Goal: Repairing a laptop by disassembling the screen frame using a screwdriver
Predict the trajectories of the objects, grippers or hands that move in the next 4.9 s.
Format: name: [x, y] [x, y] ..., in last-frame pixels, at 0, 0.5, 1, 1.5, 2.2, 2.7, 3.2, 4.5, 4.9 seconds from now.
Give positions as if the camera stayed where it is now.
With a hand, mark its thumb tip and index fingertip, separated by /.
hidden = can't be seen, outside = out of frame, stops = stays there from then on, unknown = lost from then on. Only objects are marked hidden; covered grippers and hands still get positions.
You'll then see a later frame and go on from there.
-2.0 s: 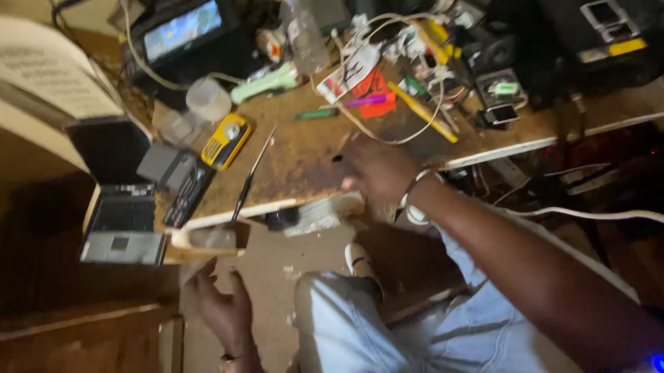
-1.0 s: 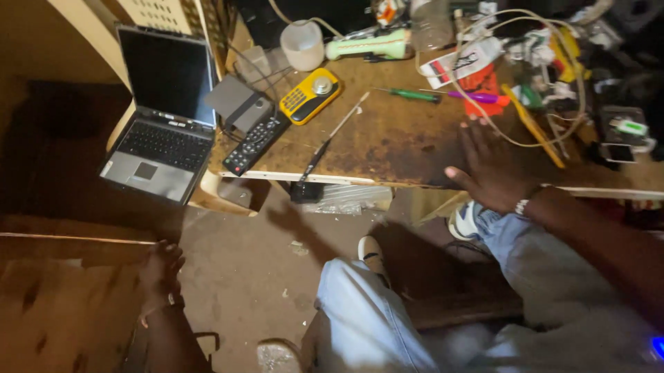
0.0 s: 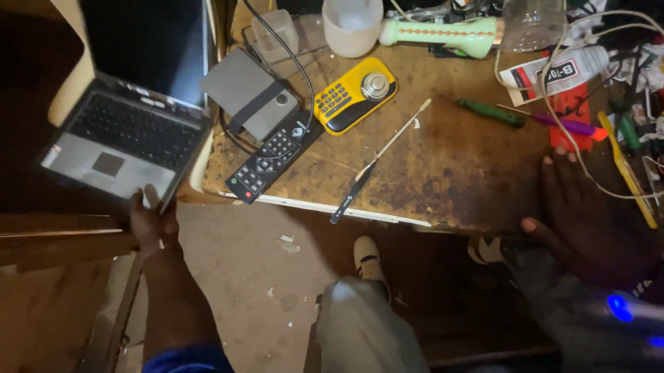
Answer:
open silver and black laptop: [143, 100] [144, 109] [144, 115] [144, 111] [142, 136] [141, 152] [129, 160] [134, 158] [108, 174]
left hand: [139, 190]/[140, 186] [138, 201]/[149, 191] [164, 213]/[167, 202] [174, 199]/[173, 200] [178, 234]/[181, 233] [184, 247]/[185, 237] [194, 256]/[172, 256] [221, 276]/[198, 268] [209, 275]/[207, 284]
right hand: [525, 220]/[544, 160] [532, 225]/[551, 164] [545, 227]/[562, 163] [546, 221]/[566, 161] [550, 224]/[567, 161] [552, 224]/[569, 161] unknown

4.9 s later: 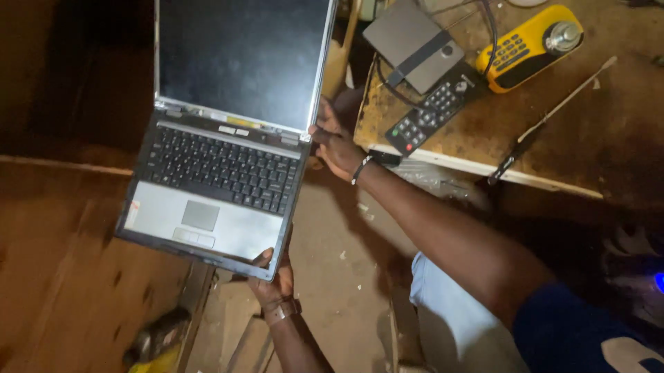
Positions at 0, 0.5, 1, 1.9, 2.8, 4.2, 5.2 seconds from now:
open silver and black laptop: [230, 130] [226, 134] [221, 131] [237, 128] [255, 130] [240, 131] [240, 123]
left hand: [269, 251]/[267, 260] [265, 248]/[264, 232] [257, 254]/[274, 276] [268, 255]/[264, 258] [281, 238]/[279, 237] [209, 150]/[168, 144] [312, 69]/[302, 37]
right hand: [308, 127]/[312, 93] [297, 133]/[301, 98] [297, 131]/[294, 96] [307, 126]/[301, 81] [327, 70]/[333, 74] [338, 45]/[335, 35] [355, 19]/[334, 31]

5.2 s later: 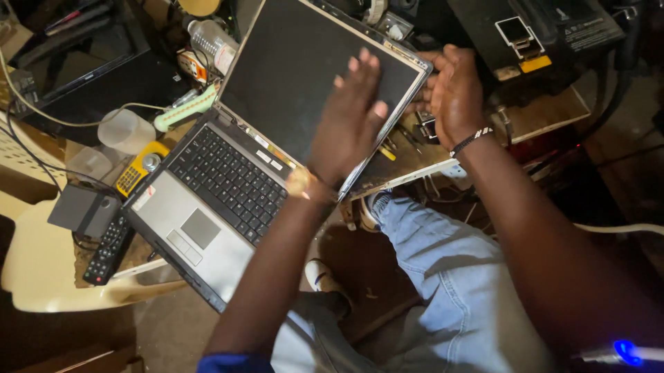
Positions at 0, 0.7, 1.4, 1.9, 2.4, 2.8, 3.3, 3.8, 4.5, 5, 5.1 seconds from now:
open silver and black laptop: [271, 157] [271, 166] [276, 168] [269, 184] [268, 184] [270, 169] [275, 171] [278, 188] [271, 207] [258, 207] [258, 207]
left hand: [382, 109]/[375, 62] [278, 87]/[257, 47] unknown
right hand: [453, 51]/[414, 59] [437, 51]/[412, 61] [411, 87]/[415, 87] [457, 107]/[479, 112] [402, 109]/[409, 72] [385, 76]/[390, 51] [407, 82]/[400, 63] [436, 160]/[426, 134] [405, 225]/[403, 222] [389, 207]/[394, 201] [389, 210]/[390, 202]

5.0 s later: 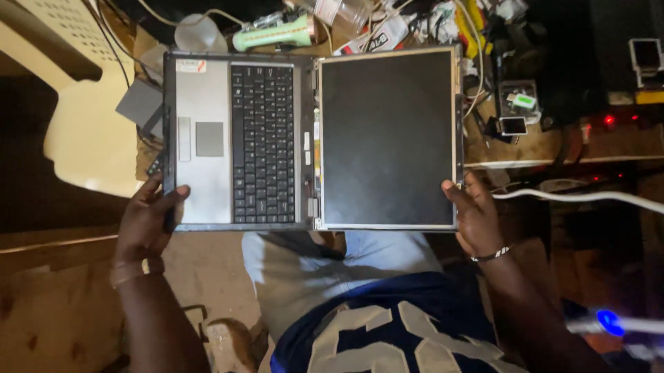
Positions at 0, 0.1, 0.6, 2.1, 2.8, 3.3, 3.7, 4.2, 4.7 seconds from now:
left hand: [185, 188]/[173, 172] [181, 185]/[172, 175] [191, 242]/[163, 245] [238, 337]/[203, 329] [243, 332]/[211, 328] stops
right hand: [447, 183]/[451, 178] [445, 186]/[446, 178] [474, 175]/[493, 148] [474, 144]/[479, 155] [463, 163]/[459, 140] [467, 157]/[466, 137] [468, 151]/[461, 133] [468, 152]/[464, 135] [465, 153]/[457, 136]

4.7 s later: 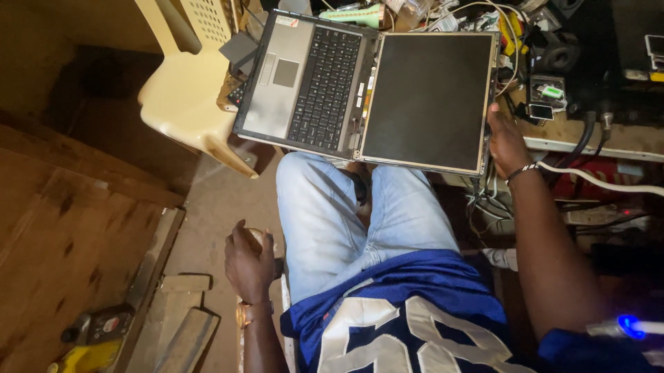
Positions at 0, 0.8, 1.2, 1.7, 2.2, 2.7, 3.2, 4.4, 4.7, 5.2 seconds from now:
open silver and black laptop: [364, 94] [365, 95] [364, 93] [363, 92] [362, 88] [362, 80] [362, 82] [360, 93] stops
left hand: [267, 231]/[243, 222] [265, 232]/[242, 220] [262, 204]/[235, 192] [340, 116]/[334, 93] [352, 112]/[353, 100] [355, 98]/[350, 98] [356, 104]/[345, 91] [357, 102]/[349, 85] stops
right hand: [493, 107]/[487, 102] [495, 110]/[488, 100] [488, 115]/[488, 108] [489, 113]/[493, 99] [483, 108]/[472, 91] [488, 91]/[470, 103] [488, 92]/[469, 90] [491, 118]/[473, 109] [487, 108]/[469, 103] [489, 115]/[469, 114]

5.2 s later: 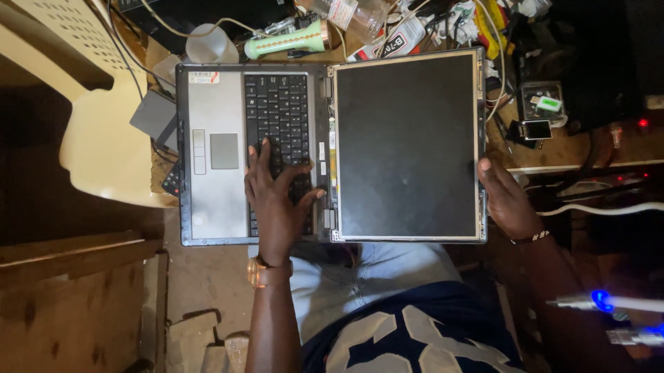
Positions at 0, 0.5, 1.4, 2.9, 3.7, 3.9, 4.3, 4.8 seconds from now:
open silver and black laptop: [327, 155] [325, 155] [325, 155] [324, 156] [323, 155] [322, 155] [328, 155] [336, 168]
left hand: [323, 190]/[309, 167] [323, 194]/[309, 167] [326, 191]/[308, 166] [332, 190]/[303, 144] [460, 236]/[408, 154] [453, 240]/[412, 156] [407, 242]/[382, 200] [370, 289]/[373, 289]
right hand: [486, 169]/[461, 165] [481, 166]/[461, 148] [485, 164]/[460, 157] [507, 166]/[478, 154] [508, 163]/[472, 162] [503, 162]/[470, 159] [488, 179]/[495, 158] [501, 223]/[489, 198]

